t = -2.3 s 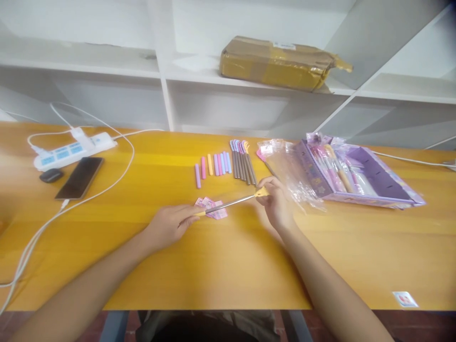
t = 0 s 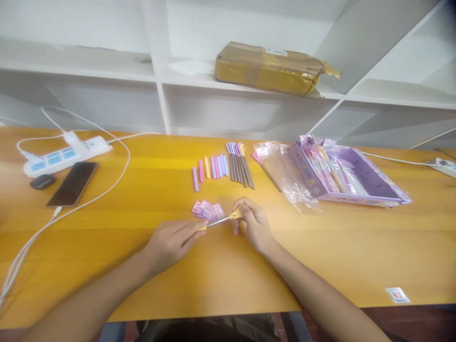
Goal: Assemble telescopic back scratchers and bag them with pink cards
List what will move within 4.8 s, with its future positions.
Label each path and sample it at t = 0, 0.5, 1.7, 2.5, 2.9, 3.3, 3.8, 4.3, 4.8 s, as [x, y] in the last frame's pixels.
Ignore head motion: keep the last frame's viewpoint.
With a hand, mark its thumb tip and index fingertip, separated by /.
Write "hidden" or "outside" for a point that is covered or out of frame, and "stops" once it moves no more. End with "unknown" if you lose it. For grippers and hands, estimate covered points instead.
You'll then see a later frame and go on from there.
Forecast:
yellow telescopic back scratcher: [212, 224] [211, 228] [211, 229] [203, 213] [213, 188] [221, 191] [210, 182] [228, 139] [235, 141]
left hand: [202, 232]/[207, 223] [202, 235]/[207, 227] [204, 234]/[208, 227] [197, 219]/[197, 215] [211, 195]/[210, 190] [207, 201]/[213, 192] [191, 187]/[190, 184] [138, 141]/[133, 139] [142, 142]/[141, 143]
right hand: [240, 202]/[235, 212] [237, 207]/[243, 222] [222, 217]/[223, 221] [227, 209]/[223, 206] [236, 185]/[232, 189] [250, 187]/[243, 191] [243, 173]/[242, 180] [328, 137]/[332, 138] [342, 141]/[348, 139]

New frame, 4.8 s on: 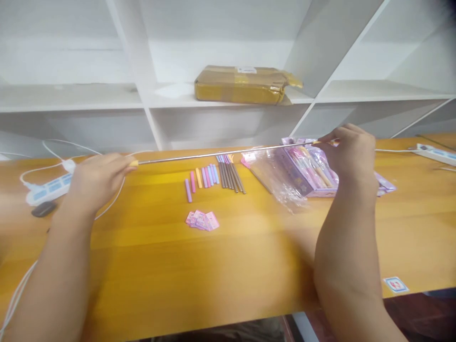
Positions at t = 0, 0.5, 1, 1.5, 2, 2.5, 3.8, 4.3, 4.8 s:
yellow telescopic back scratcher: [217, 154] [218, 156] [218, 153] [193, 181] [193, 189] [196, 140] [219, 137] [225, 141] [197, 171]
left hand: [132, 165]/[133, 165] [135, 168]/[135, 167] [118, 169]/[119, 171] [185, 189]/[186, 190] [185, 194]/[187, 192] [73, 154]/[76, 148] [85, 160]/[89, 160] [97, 163]/[104, 157] [169, 184]/[178, 183]
right hand: [315, 143]/[319, 141] [315, 147]/[320, 147] [321, 133]/[329, 133] [213, 173]/[211, 181] [207, 182]/[205, 187] [308, 121]/[316, 129] unknown

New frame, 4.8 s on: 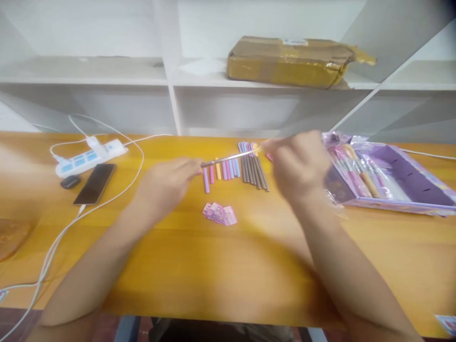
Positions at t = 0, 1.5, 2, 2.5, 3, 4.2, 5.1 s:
yellow telescopic back scratcher: [224, 159] [201, 127] [224, 130] [229, 132] [231, 140] [242, 150] [222, 193]
right hand: [269, 148]/[262, 154] [357, 120]/[362, 121] [378, 128]/[386, 119] [371, 125]/[370, 124] [353, 129]/[357, 129] [356, 141]/[350, 146] [229, 192]/[231, 195]

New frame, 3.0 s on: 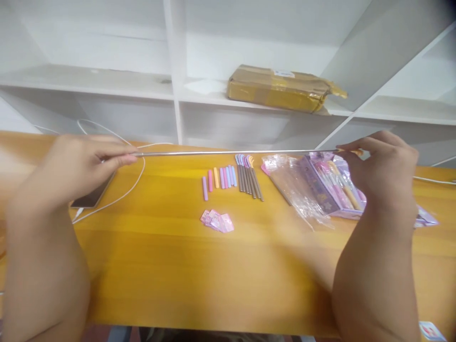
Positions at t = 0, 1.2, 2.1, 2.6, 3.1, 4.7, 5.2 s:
yellow telescopic back scratcher: [232, 152] [241, 161] [221, 200] [217, 161] [262, 155] [277, 140] [263, 141]
left hand: [137, 156]/[139, 155] [149, 165]/[155, 161] [205, 206]/[209, 204] [173, 162]/[178, 160] [174, 159]/[172, 156] [140, 149]/[144, 145] unknown
right hand: [335, 148]/[338, 148] [338, 158]/[333, 162] [228, 199]/[229, 202] [278, 163]/[281, 166] [366, 153]/[371, 150] [438, 131]/[448, 124] [425, 144]/[447, 137]

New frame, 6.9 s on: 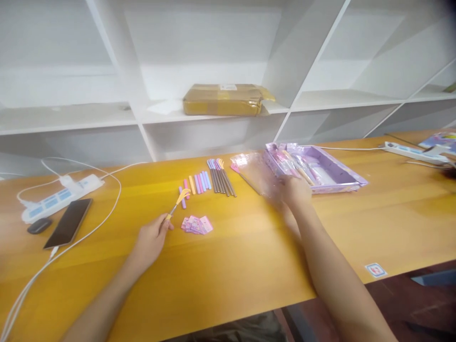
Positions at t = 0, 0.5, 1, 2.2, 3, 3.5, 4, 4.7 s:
yellow telescopic back scratcher: [172, 211] [195, 229] [173, 219] [204, 229] [212, 226] [199, 235] stops
clear plastic bag: [269, 181] [182, 204] [177, 229] [172, 231] [168, 230] [156, 230] [157, 229] [165, 223]
left hand: [169, 219]/[171, 225] [192, 255]/[201, 249] [187, 240]/[189, 243] [176, 234]/[178, 231] [170, 227]/[168, 236] [158, 222]/[158, 226] [161, 224]/[162, 228] [158, 222]/[164, 222]
right hand: [281, 182]/[278, 181] [199, 235]/[186, 226] [203, 228]/[197, 224] [192, 240]/[192, 237] [212, 229]/[206, 232] [203, 241]/[196, 232] stops

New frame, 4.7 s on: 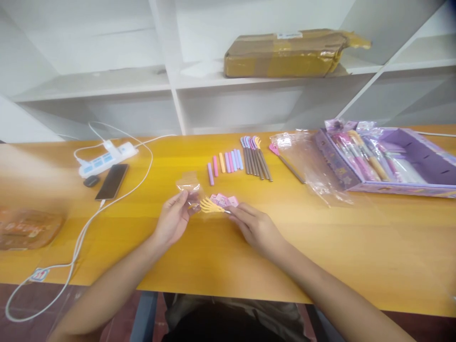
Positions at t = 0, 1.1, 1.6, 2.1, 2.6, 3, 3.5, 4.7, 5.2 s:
yellow telescopic back scratcher: [229, 213] [233, 210] [233, 209] [232, 210] [231, 210] [230, 210] [225, 215] [196, 203] [198, 203]
clear plastic bag: [194, 195] [196, 194] [192, 195] [189, 194] [189, 195] [194, 198] [190, 198] [178, 191] [190, 195]
left hand: [188, 192]/[193, 194] [197, 199]/[196, 199] [199, 201]/[195, 197] [194, 198]/[194, 194] [199, 201]/[197, 195] [204, 206]/[203, 198] [209, 209]/[210, 204] [209, 209]/[212, 212] [217, 221]/[221, 225]
right hand: [234, 217]/[222, 209] [238, 214]/[226, 207] [238, 214]/[227, 207] [237, 215]/[225, 208] [235, 214]/[225, 208] [235, 216]/[224, 210] [228, 223]/[224, 208] [230, 221]/[225, 211] [223, 233]/[220, 209]

